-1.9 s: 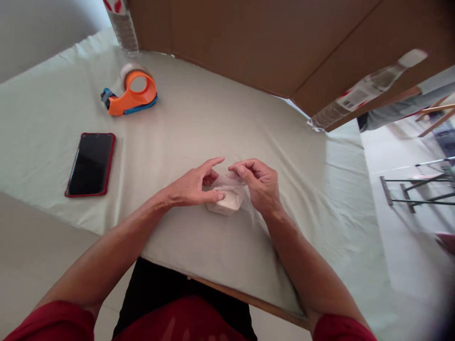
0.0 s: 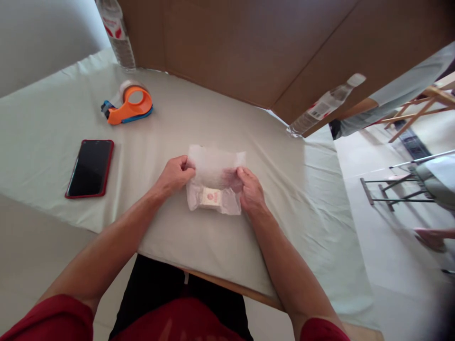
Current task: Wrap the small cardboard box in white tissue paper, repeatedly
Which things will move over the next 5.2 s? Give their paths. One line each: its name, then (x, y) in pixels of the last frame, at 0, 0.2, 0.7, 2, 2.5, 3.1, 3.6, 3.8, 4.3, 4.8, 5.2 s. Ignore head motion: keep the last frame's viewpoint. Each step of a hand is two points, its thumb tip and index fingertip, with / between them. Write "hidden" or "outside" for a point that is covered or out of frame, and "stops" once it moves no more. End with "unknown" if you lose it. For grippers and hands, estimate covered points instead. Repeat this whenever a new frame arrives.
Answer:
small cream cardboard box with red logo: (210, 197) (213, 190) (212, 189) (244, 182) (273, 195) (273, 195) (273, 195) (273, 195) (235, 190) (211, 187) (210, 188)
white tissue paper sheet: (215, 180) (214, 177) (210, 193) stops
left hand: (194, 171)/(192, 171) (191, 162)/(187, 159) (184, 160)/(182, 146) (199, 200)/(212, 174) (201, 203)/(212, 174) (198, 213)/(206, 174) (198, 211)/(206, 173) stops
right hand: (237, 166)/(230, 171) (242, 165)/(239, 169) (250, 166)/(251, 162) (242, 190)/(246, 175) (232, 204)/(229, 189) (218, 191)/(221, 170) (224, 187)/(223, 173) (251, 188)/(255, 171) (230, 196)/(232, 172) (212, 195)/(209, 174) (211, 195)/(209, 172)

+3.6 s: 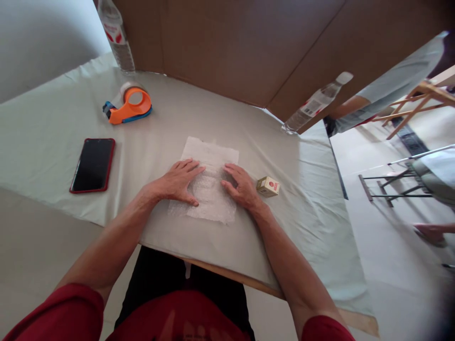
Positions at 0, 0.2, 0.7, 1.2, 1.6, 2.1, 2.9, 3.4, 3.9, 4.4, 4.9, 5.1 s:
small cream cardboard box with red logo: (268, 187) (268, 187) (230, 181) (209, 180) (208, 181) (205, 185) (205, 185) (205, 185) (205, 185) hidden hidden hidden
white tissue paper sheet: (209, 180) (209, 180) (209, 180) (209, 180) (209, 180) (209, 180) (207, 166) (206, 170) (204, 169) (205, 171) (208, 174) (206, 176)
left hand: (197, 205)/(205, 169) (197, 204)/(204, 168) (197, 204)/(205, 165) (197, 203)/(205, 165) (196, 203)/(204, 166) (193, 175)/(201, 166) (206, 176)/(199, 180) (206, 177)/(199, 181) (206, 178)/(200, 181) (191, 177)/(196, 172) (181, 175)/(171, 170) (186, 178)/(174, 180)
right hand: (222, 181)/(221, 168) (248, 182)/(252, 166) (227, 188)/(229, 166) (211, 190)/(208, 169) (209, 190)/(207, 168) (212, 215)/(208, 211) (214, 174)/(214, 177) (213, 178)/(213, 181) (213, 180)/(209, 182) (201, 190)/(199, 185) stops

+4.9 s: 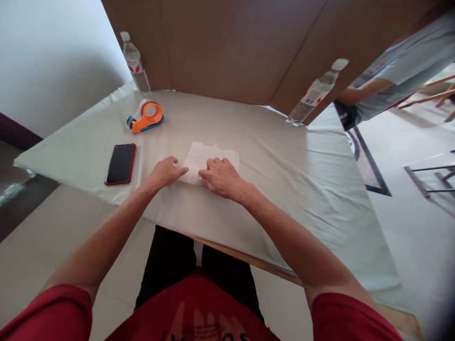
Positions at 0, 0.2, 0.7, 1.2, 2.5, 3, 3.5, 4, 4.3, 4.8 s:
white tissue paper sheet: (208, 163) (205, 164) (207, 159) (213, 162) (219, 166) (215, 163) (212, 160) (216, 166) stops
left hand: (188, 170)/(180, 166) (192, 171)/(182, 173) (194, 170)/(190, 169) (203, 174)/(209, 173) (215, 177)/(215, 175) (216, 176)/(216, 177) (215, 173)/(214, 164) (215, 179)/(219, 163) (216, 179)/(220, 174) (215, 177)/(220, 170)
right hand: (203, 178)/(204, 179) (203, 178)/(203, 178) (203, 178)/(203, 174) (213, 176)/(210, 160) (227, 176)/(230, 165) (220, 170)/(219, 162) (216, 181)/(210, 166) (224, 162)/(221, 160) (219, 162)/(216, 163) (215, 157)/(219, 156)

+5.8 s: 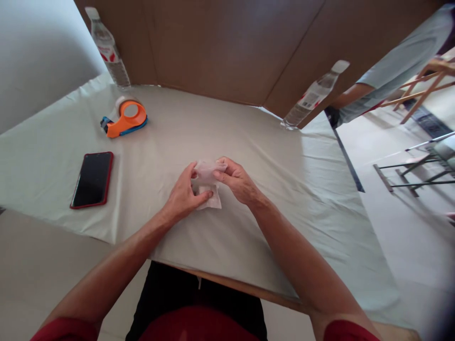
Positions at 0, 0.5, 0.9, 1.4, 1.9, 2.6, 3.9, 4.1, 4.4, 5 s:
small cream cardboard box with red logo: (205, 192) (207, 197) (208, 201) (203, 198) (202, 198) (203, 196) (200, 194) (201, 193) stops
white tissue paper sheet: (208, 184) (208, 201) (207, 199) (202, 192) (202, 193) (202, 193) (200, 192) stops
left hand: (210, 191)/(201, 168) (202, 197)/(205, 192) (200, 201)/(208, 186) (205, 193)/(204, 187) (203, 192)/(201, 177) (204, 193)/(201, 175) (202, 188)/(199, 175) (201, 187)/(200, 176) (201, 185)/(199, 179) (196, 186)/(198, 178)
right hand: (213, 171)/(218, 171) (213, 207)/(209, 208) (212, 204)/(206, 198) (205, 183)/(204, 185) (202, 195)/(202, 174) (208, 186)/(210, 167) (200, 177)/(202, 180) (200, 177)/(201, 182) (199, 181)/(199, 185) (201, 193)/(198, 191)

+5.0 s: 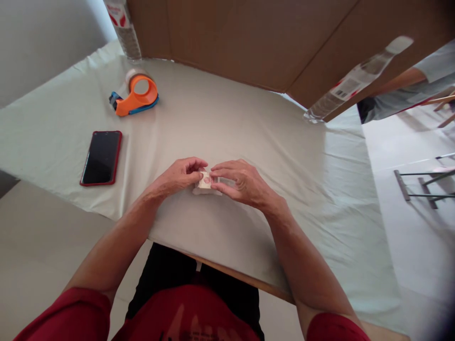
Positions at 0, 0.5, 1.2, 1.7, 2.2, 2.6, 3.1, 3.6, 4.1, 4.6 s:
small cream cardboard box with red logo: (208, 181) (208, 181) (211, 174) (217, 169) (217, 170) (218, 169) (218, 169) (218, 170) (216, 186) (209, 200)
white tissue paper sheet: (207, 184) (207, 183) (210, 175) (215, 172) (216, 173) (218, 173) (219, 172) (219, 171) (218, 176) (216, 183)
left hand: (205, 176)/(208, 168) (204, 176)/(208, 167) (200, 169)/(203, 157) (202, 169)/(205, 158) (207, 173)/(209, 170) (210, 172)/(207, 166) (210, 173)/(208, 167) (209, 173)/(210, 167) (209, 173)/(201, 173) (209, 170)/(214, 165)
right hand: (210, 183)/(207, 181) (212, 188)/(208, 165) (210, 183)/(207, 162) (223, 170)/(224, 156) (222, 171)/(222, 168) (221, 166)/(219, 162) (224, 153)/(220, 158) (222, 158)/(219, 163) (231, 146)/(228, 152) (244, 135)/(242, 143)

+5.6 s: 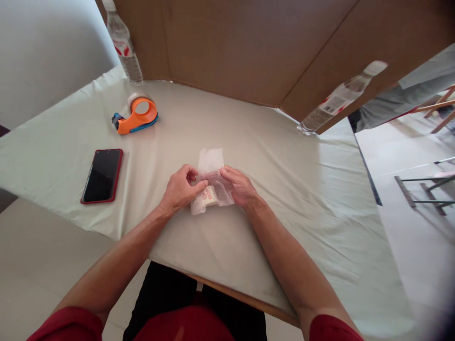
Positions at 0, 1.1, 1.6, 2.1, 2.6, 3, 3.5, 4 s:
small cream cardboard box with red logo: (207, 197) (210, 186) (210, 186) (251, 181) (270, 193) (270, 193) (270, 193) (232, 191)
white tissue paper sheet: (213, 182) (210, 176) (206, 193) stops
left hand: (204, 182)/(197, 178) (199, 181)/(197, 162) (195, 186)/(200, 178) (200, 199)/(205, 181) (199, 196)/(203, 186) (198, 188)/(202, 178) (204, 209)/(210, 184) (190, 185)/(199, 171)
right hand: (218, 169)/(213, 172) (223, 175)/(223, 166) (220, 227)/(217, 229) (245, 190)/(248, 173) (212, 214)/(211, 187) (202, 226)/(204, 194) (249, 189)/(256, 171) (220, 194)/(222, 170)

